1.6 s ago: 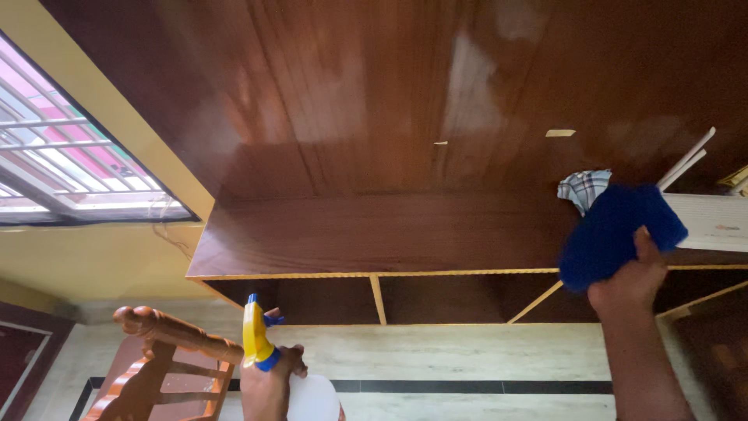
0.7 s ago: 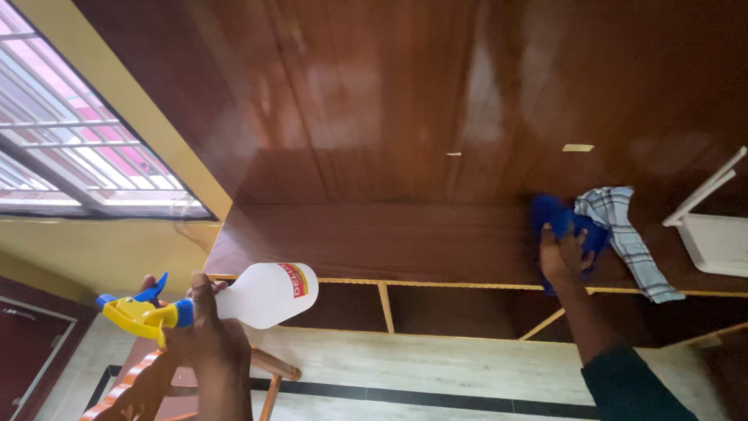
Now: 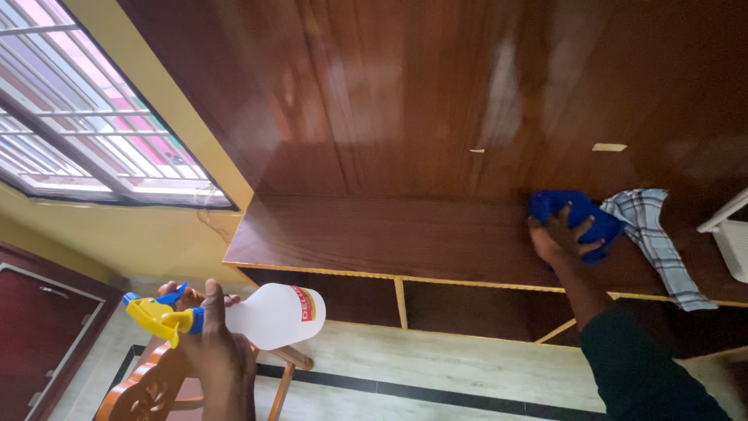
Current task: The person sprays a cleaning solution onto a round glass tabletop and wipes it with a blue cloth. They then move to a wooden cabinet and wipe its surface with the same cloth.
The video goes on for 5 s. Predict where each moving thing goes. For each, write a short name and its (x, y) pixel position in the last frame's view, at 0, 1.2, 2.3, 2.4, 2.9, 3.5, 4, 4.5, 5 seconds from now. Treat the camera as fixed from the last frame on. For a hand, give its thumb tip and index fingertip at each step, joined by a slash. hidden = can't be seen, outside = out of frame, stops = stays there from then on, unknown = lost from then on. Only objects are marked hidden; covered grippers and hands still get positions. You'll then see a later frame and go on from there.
blue cleaning cloth: (575, 225) (526, 242) (481, 253) (476, 259) (468, 249) (480, 226) (468, 228) (455, 252) (444, 265)
white spray bottle with yellow and blue trigger: (243, 318) (253, 310) (275, 305) (278, 305) (273, 298) (270, 304) (276, 297) (280, 297) (274, 301)
left hand: (212, 290)/(170, 284) (219, 285)/(175, 289) (266, 304)/(234, 271) (265, 310)/(247, 268) (259, 299)/(249, 261) (253, 289)/(231, 266) (257, 277)/(232, 260) (256, 274)/(233, 262) (249, 279)/(228, 268)
right hand: (530, 219)/(550, 207) (499, 260)/(504, 241) (460, 289)/(444, 260) (455, 296)/(438, 272) (451, 272)/(438, 246) (458, 242)/(471, 210) (444, 255)/(436, 228) (433, 282)/(420, 255) (427, 294)/(411, 269)

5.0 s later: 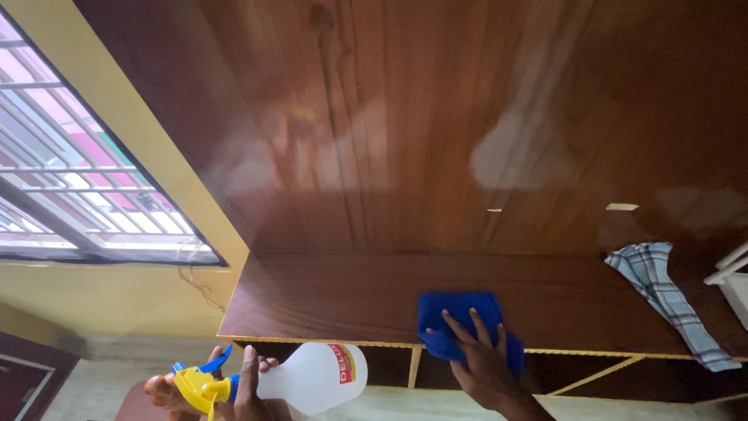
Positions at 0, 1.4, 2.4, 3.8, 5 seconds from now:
blue cleaning cloth: (466, 327) (447, 271) (421, 323) (414, 271) (376, 331)
white spray bottle with yellow and blue trigger: (283, 381) (267, 403) (277, 403) (258, 419) outside
left hand: (253, 357)/(229, 347) (231, 382)/(198, 374) (241, 378)/(210, 370) (223, 395)/(188, 389) (200, 397)/(166, 393)
right hand: (451, 362)/(432, 333) (429, 289)/(432, 255) (411, 366)/(387, 332) (395, 291)/(387, 265) (364, 369)/(341, 334)

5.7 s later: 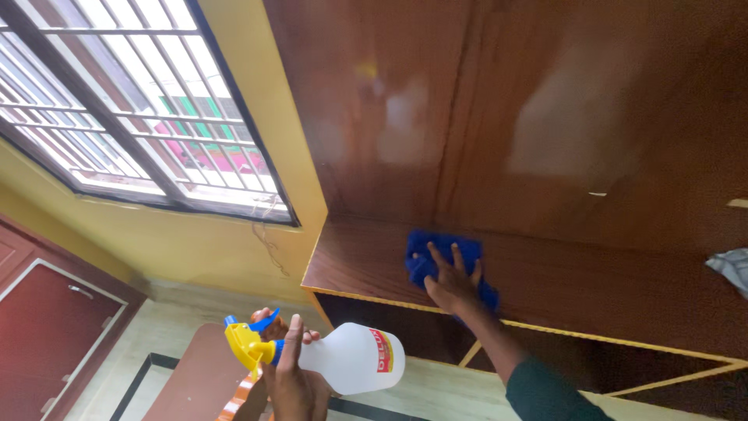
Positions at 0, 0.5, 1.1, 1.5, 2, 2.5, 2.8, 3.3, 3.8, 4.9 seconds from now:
blue cleaning cloth: (448, 263) (446, 247) (435, 268) (425, 279) (412, 282) (409, 275) (412, 265) (418, 241) (404, 255) (381, 242)
white spray bottle with yellow and blue trigger: (321, 355) (306, 368) (300, 379) (294, 374) (295, 372) (308, 368) (309, 368) (308, 371) (274, 350) (154, 363)
left hand: (298, 323)/(269, 310) (282, 334)/(258, 317) (277, 344)/(254, 323) (268, 340)/(242, 322) (269, 340)/(245, 326) (281, 335)/(258, 317) (286, 336)/(260, 317) (284, 338)/(259, 320) (239, 326)/(207, 314) (69, 369)/(39, 372)
right hand: (428, 278)/(433, 244) (425, 256)/(433, 225) (413, 291)/(402, 259) (404, 304)/(390, 274) (395, 308)/(375, 284) (392, 297)/(377, 273) (394, 285)/(382, 261) (396, 254)/(390, 236) (383, 280)/(371, 256) (361, 265)/(348, 242)

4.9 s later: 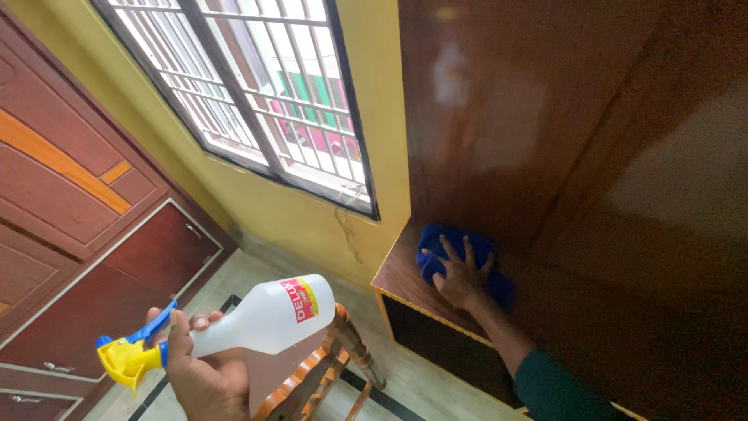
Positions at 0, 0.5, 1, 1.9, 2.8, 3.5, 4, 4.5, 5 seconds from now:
blue cleaning cloth: (462, 260) (461, 257) (434, 290) (429, 241) (406, 277) (431, 302) (503, 309) (534, 320) (554, 322)
white spray bottle with yellow and blue trigger: (238, 329) (232, 343) (244, 344) (252, 351) (257, 347) (253, 346) (258, 345) (265, 344) (241, 348)
left hand: (177, 317)/(157, 311) (191, 329)/(150, 329) (207, 332)/(171, 337) (218, 338)/(182, 350) (219, 336)/(188, 348) (221, 334)/(189, 347) (228, 329)/(195, 339) (244, 324)/(205, 328) (206, 320)/(161, 327)
right hand: (436, 278)/(427, 250) (434, 274)/(426, 247) (412, 324)/(395, 288) (403, 254)/(398, 230) (381, 305)/(369, 274) (419, 339)/(398, 303) (488, 331)/(490, 290) (529, 322)/(529, 327) (582, 321)/(564, 321)

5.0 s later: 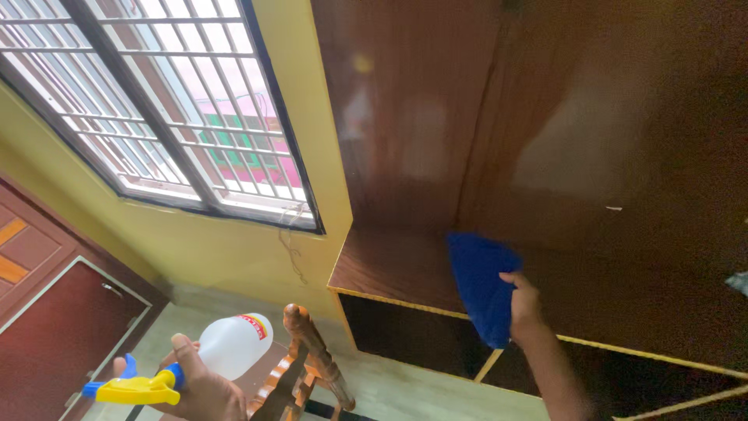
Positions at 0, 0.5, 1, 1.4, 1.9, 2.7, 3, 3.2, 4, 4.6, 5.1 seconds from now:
blue cleaning cloth: (485, 283) (508, 293) (571, 306) (657, 314) (711, 314) (723, 313) (706, 310) (697, 311) (658, 305) (688, 296) (676, 281)
white spray bottle with yellow and blue trigger: (208, 363) (210, 334) (359, 345) (474, 360) (584, 350) (550, 331) (509, 335) (487, 334) (408, 337) (423, 336) (447, 335)
left hand: (167, 338)/(113, 360) (189, 312)/(132, 311) (362, 311)/(348, 293) (493, 331)/(475, 286) (604, 355)/(584, 308) (568, 324)/(550, 286) (527, 324)/(507, 289) (503, 318)/(483, 286) (414, 305)/(393, 284) (429, 300)/(410, 288) (451, 302)/(426, 286)
right hand: (504, 275)/(492, 281) (540, 283)/(534, 288) (614, 302)/(587, 286) (707, 312)/(670, 281) outside/(733, 286) outside/(747, 283) outside/(727, 285) outside/(715, 283) (704, 300)/(675, 279) (721, 289)/(707, 282) (723, 265)/(693, 254)

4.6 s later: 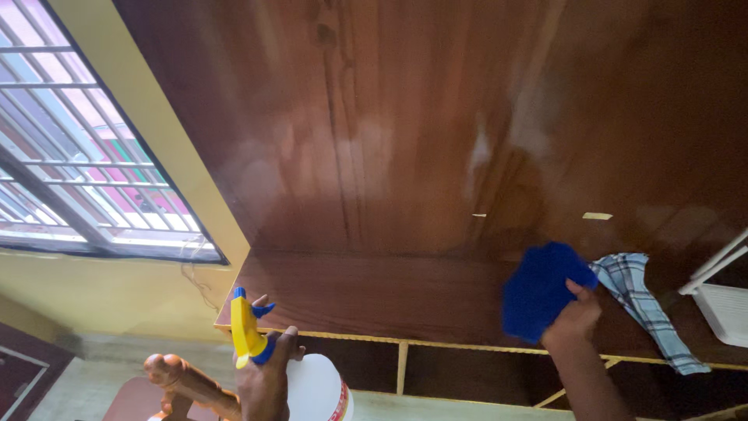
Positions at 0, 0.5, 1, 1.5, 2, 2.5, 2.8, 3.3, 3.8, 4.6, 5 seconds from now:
blue cleaning cloth: (545, 291) (543, 276) (530, 256) (542, 235) (553, 193) (514, 253) (506, 271) (494, 271) (492, 253) (489, 187) (464, 215)
white spray bottle with yellow and blue trigger: (288, 370) (316, 364) (327, 343) (341, 346) (355, 348) (372, 346) (372, 355) (372, 358) (359, 375) (312, 343) (309, 334)
left hand: (292, 330)/(279, 319) (318, 328)/(297, 314) (305, 311)/(284, 304) (321, 314)/(282, 302) (335, 316)/(295, 300) (356, 316)/(317, 302) (357, 327)/(321, 313) (355, 327)/(321, 310) (334, 348)/(312, 327) (297, 310)/(272, 299) (294, 301)/(262, 287)
right hand: (564, 283)/(560, 275) (574, 258)/(556, 250) (548, 239)/(534, 230) (541, 212)/(560, 231) (491, 203)/(534, 173) (490, 281)/(477, 247) (484, 281)/(486, 270) (471, 281)/(473, 278) (473, 272)/(471, 240) (462, 211)/(470, 167) (444, 243)/(444, 204)

